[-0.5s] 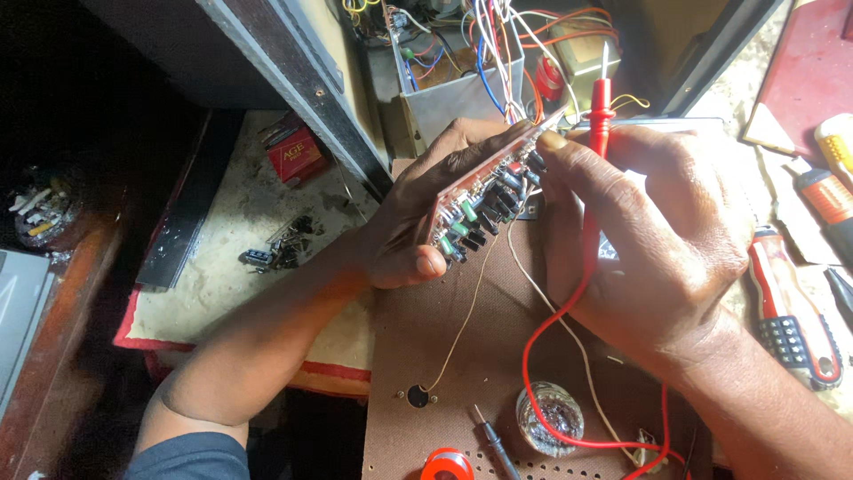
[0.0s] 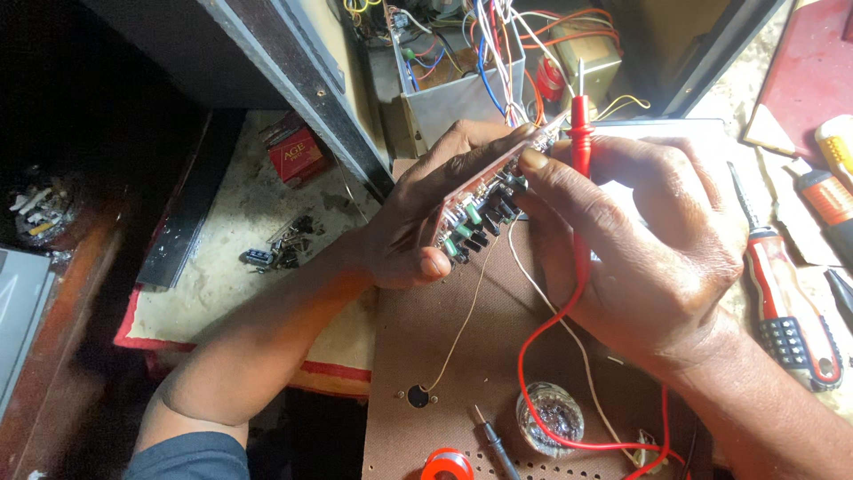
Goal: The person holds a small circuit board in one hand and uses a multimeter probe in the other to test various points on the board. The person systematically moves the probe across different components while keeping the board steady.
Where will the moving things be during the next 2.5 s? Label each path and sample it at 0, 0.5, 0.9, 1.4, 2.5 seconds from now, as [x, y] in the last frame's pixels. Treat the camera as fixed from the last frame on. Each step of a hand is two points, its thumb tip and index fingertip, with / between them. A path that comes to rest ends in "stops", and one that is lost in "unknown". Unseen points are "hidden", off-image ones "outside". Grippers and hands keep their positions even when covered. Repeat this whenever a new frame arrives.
green circuit board: [490, 189] [490, 188] [474, 176] [506, 187] [593, 183]
red multimeter probe: [581, 149] [597, 137] [647, 111] [636, 142] [687, 95]
left hand: [434, 262]/[523, 135] [431, 277]/[516, 134] [394, 278]/[464, 113] [473, 305]/[499, 108] [443, 159]/[462, 66]
right hand: [541, 181]/[531, 163] [546, 180]/[555, 151] [599, 163]/[621, 125] [609, 203]/[599, 108] [669, 142]/[657, 63]

